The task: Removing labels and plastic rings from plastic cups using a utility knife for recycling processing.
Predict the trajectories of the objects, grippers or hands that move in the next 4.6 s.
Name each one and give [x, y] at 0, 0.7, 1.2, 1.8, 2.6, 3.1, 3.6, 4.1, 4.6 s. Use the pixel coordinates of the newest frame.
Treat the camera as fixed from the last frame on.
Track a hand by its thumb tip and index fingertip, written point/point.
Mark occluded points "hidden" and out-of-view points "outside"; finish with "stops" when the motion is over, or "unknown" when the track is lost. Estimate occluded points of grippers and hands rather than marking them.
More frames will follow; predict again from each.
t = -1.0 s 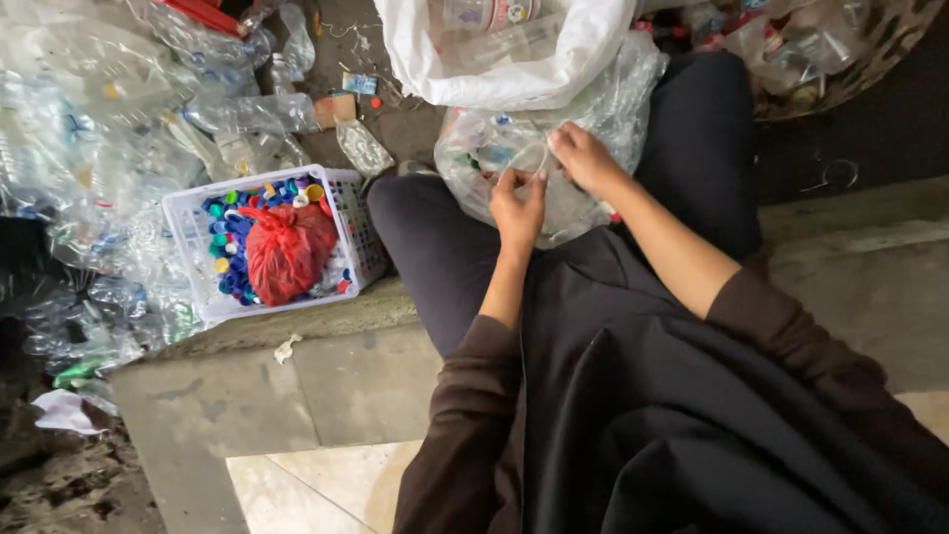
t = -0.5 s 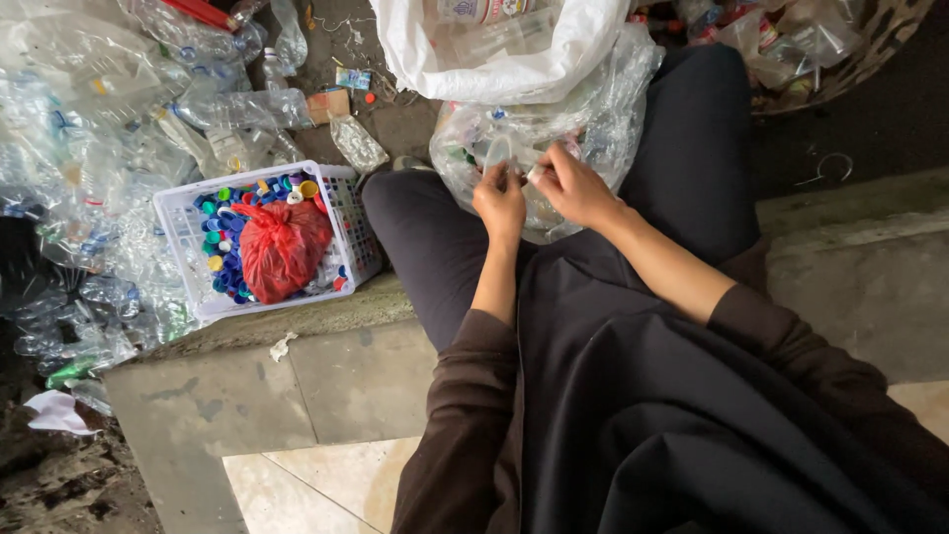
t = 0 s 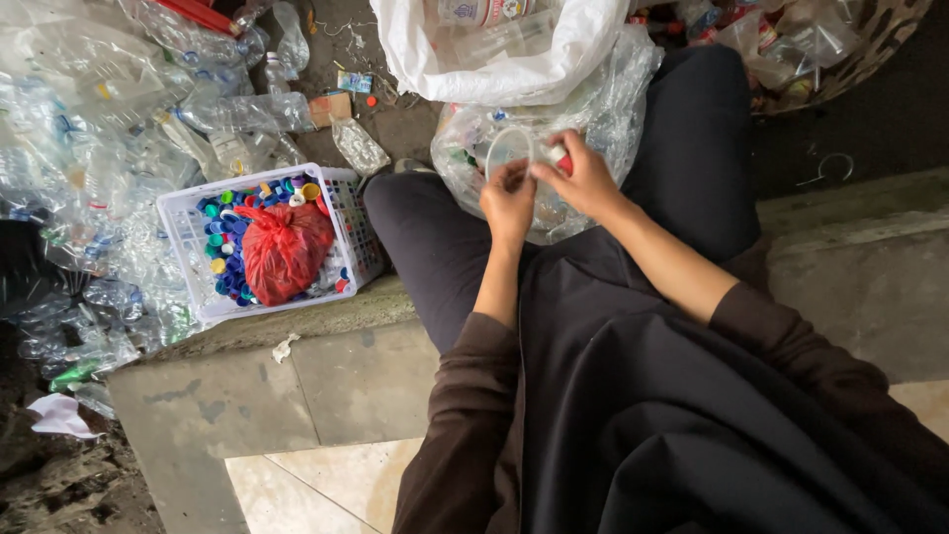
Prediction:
clear plastic cup: [512, 153] [518, 150] [516, 157] [513, 159] [508, 162] [520, 171] [513, 162] [524, 161] [510, 161]
red and white utility knife: [556, 157] [556, 158] [563, 158] [568, 185] [567, 188] [564, 163] [576, 187] [572, 155] [578, 192]
left hand: [534, 175]/[523, 164] [543, 172]/[517, 153] [520, 169]/[519, 168] [522, 178]/[525, 167] [516, 175]/[514, 168] [532, 184]/[534, 179] [518, 176]/[513, 166] [536, 184]/[534, 170] [513, 180]/[515, 170]
right hand: [535, 169]/[544, 145] [539, 172]/[539, 160] [543, 165]/[561, 143] [536, 174]/[548, 162] [537, 179]/[542, 167] [544, 151]/[550, 147] [535, 178]/[539, 165] [548, 140]/[550, 142] [533, 183]/[538, 172]

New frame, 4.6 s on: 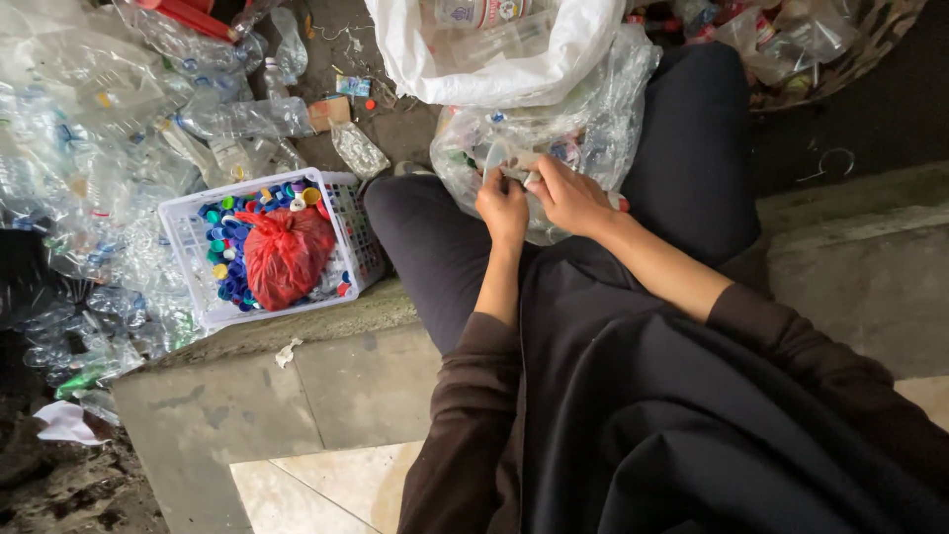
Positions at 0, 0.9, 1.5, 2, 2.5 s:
clear plastic cup: [507, 162] [520, 166] [515, 170] [483, 158] [496, 162]
red and white utility knife: [575, 191] [569, 168] [575, 183] [587, 190] [594, 181]
left hand: [511, 180]/[512, 171] [527, 175]/[519, 176] [526, 189]/[532, 177] [504, 188]/[506, 189] [509, 190]/[515, 194]
right hand: [530, 183]/[535, 172] [547, 155]/[549, 157] [535, 164]/[541, 155] [534, 186]/[544, 179] [541, 183]/[547, 171]

